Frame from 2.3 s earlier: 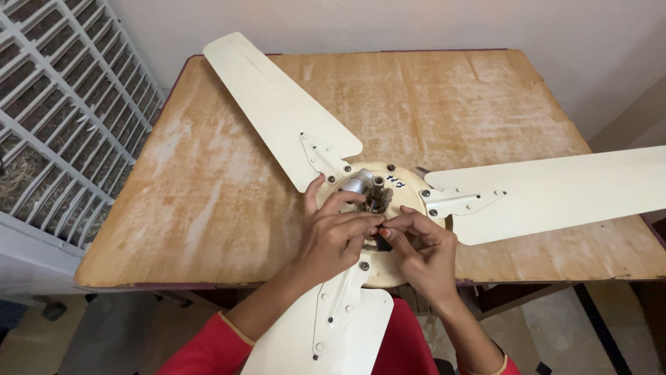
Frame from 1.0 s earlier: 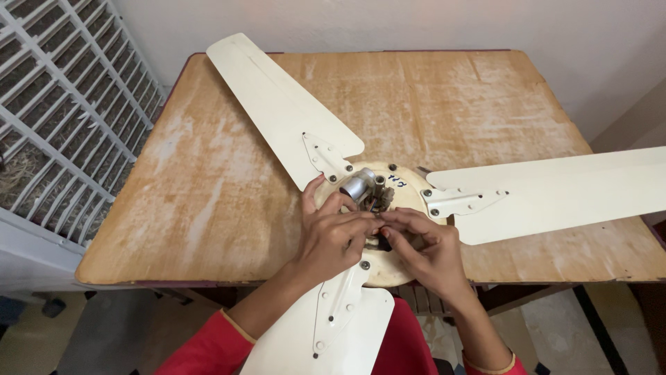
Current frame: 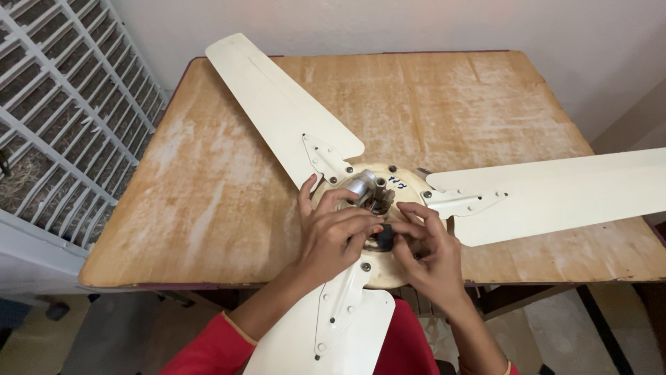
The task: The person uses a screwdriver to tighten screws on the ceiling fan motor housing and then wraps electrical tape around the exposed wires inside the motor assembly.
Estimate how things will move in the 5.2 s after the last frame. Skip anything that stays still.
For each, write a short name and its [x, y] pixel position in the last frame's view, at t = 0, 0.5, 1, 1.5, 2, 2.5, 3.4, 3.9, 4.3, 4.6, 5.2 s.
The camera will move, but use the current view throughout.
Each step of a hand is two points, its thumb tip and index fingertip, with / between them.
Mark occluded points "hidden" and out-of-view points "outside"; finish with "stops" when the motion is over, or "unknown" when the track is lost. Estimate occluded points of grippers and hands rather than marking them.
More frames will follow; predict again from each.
black electrical tape strip: [385, 236] [386, 228] [384, 225] [384, 229] [388, 228] [393, 220] [388, 222] stops
left hand: [369, 226]/[377, 224] [376, 221]/[372, 217] [377, 223]/[375, 219] [367, 224]/[376, 222] [374, 228]/[382, 224] [375, 229]/[381, 227] [364, 227]/[376, 221] [368, 222]/[368, 211] [369, 222]/[374, 216] stops
right hand: [400, 241]/[403, 208] [399, 231]/[398, 209] [396, 240]/[391, 231] [401, 231]/[395, 222] [398, 227]/[401, 222] [400, 228]/[396, 223] [403, 222]/[389, 208] [399, 217]/[392, 204] [399, 217]/[395, 202] [400, 217]/[396, 202] [393, 224]/[390, 211]

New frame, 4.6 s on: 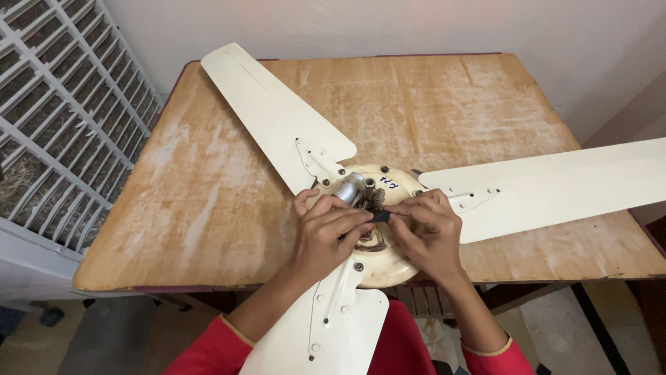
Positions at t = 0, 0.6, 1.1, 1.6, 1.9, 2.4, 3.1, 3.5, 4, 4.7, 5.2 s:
black electrical tape strip: [380, 217] [378, 220] [378, 225] [380, 231] [379, 229] [379, 228] [377, 232] [382, 232] [375, 232] [377, 228] [383, 235]
left hand: [366, 226]/[369, 217] [362, 221]/[364, 218] [357, 220]/[366, 217] [360, 221]/[373, 220] [358, 223]/[373, 219] [358, 224]/[372, 219] [361, 224]/[373, 225] [359, 226]/[367, 228] [358, 225]/[370, 225] [361, 226]/[362, 231] [363, 224]/[370, 230]
right hand: [393, 218]/[389, 204] [387, 225]/[384, 212] [380, 237]/[384, 237] [381, 246]/[389, 248] [412, 239]/[403, 222] [390, 244]/[383, 233] [392, 230]/[387, 232] [377, 238]/[384, 219] [383, 245]/[378, 236] [379, 230]/[383, 229] [384, 223]/[384, 216]

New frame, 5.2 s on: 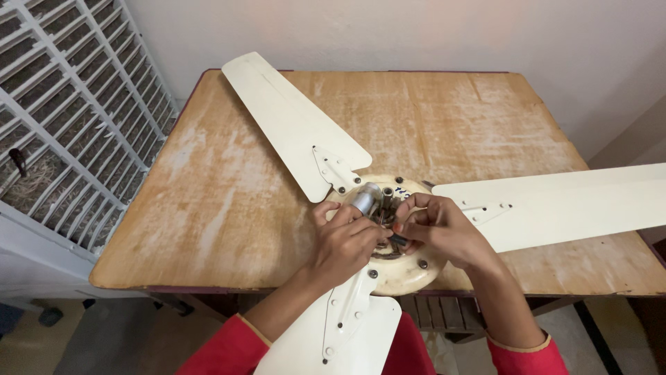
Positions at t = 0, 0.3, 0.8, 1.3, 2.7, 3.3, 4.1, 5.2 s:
black electrical tape strip: [399, 241] [396, 235] [394, 229] stops
right hand: [399, 230]/[399, 223] [398, 221]/[403, 223] [416, 245]/[400, 223] [399, 235]/[399, 225] [400, 240]/[401, 231] [404, 245]/[408, 223] [404, 246]/[397, 220] [399, 232]/[395, 244]

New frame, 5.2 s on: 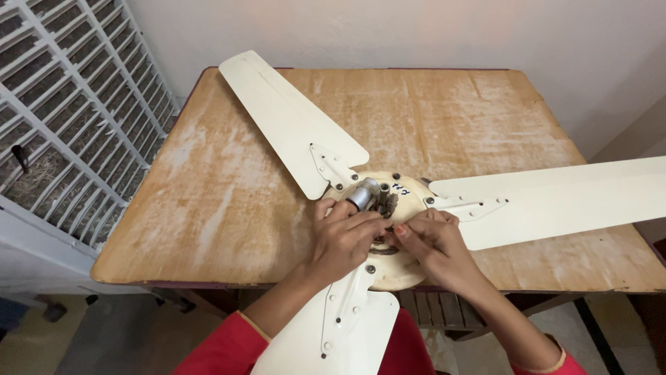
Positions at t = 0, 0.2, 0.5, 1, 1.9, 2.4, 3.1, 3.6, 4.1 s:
left hand: [375, 227]/[388, 223] [371, 225]/[384, 218] [375, 227]/[381, 219] [372, 227]/[383, 222] [369, 229]/[382, 218] [365, 230]/[378, 220] [368, 231]/[382, 224] [377, 225]/[380, 214] [380, 224]/[382, 211]
right hand: [397, 232]/[393, 243] [414, 236]/[413, 220] [412, 234]/[399, 223] [397, 235]/[397, 229] [397, 229]/[398, 225] [390, 236]/[391, 231] [386, 236]/[386, 247] [396, 233]/[396, 214] [400, 225]/[396, 213]

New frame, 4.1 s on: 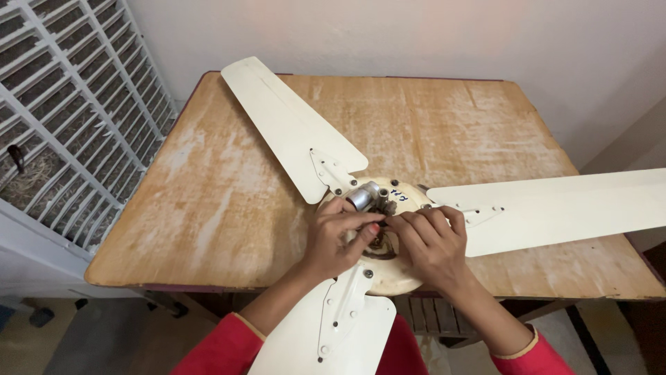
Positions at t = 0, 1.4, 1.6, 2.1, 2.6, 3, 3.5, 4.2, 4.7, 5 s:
left hand: [379, 228]/[380, 215] [371, 231]/[372, 229] [368, 230]/[372, 228] [361, 235]/[374, 232] [371, 229]/[373, 227] [375, 227]/[374, 225] [374, 225]/[371, 223] [380, 231]/[376, 222] [374, 230]/[381, 223] [365, 231]/[376, 224]
right hand: [398, 229]/[394, 217] [394, 241]/[399, 228] [392, 239]/[391, 229] [389, 242]/[390, 241] [396, 241]/[398, 227] [393, 238]/[389, 220] [391, 231]/[391, 221] [396, 231]/[390, 221] [404, 231]/[393, 225] [389, 232]/[393, 231]

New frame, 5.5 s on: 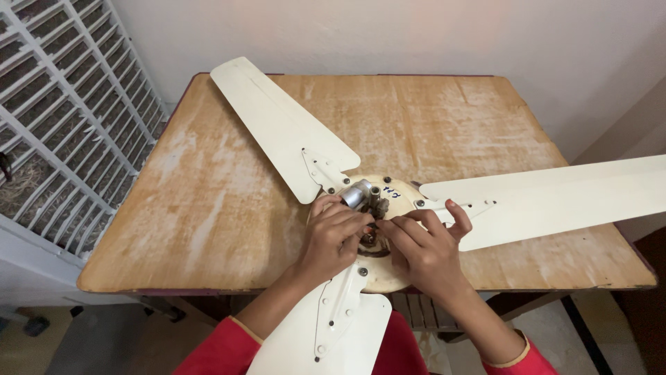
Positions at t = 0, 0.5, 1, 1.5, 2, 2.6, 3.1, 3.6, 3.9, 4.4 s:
right hand: [394, 231]/[382, 221] [387, 233]/[386, 237] [386, 236]/[386, 219] [381, 232]/[384, 232] [384, 222]/[386, 238] [382, 229]/[387, 222] [383, 231]/[384, 228] [381, 225]/[387, 230] [383, 225]/[385, 218] [383, 227]/[383, 217]

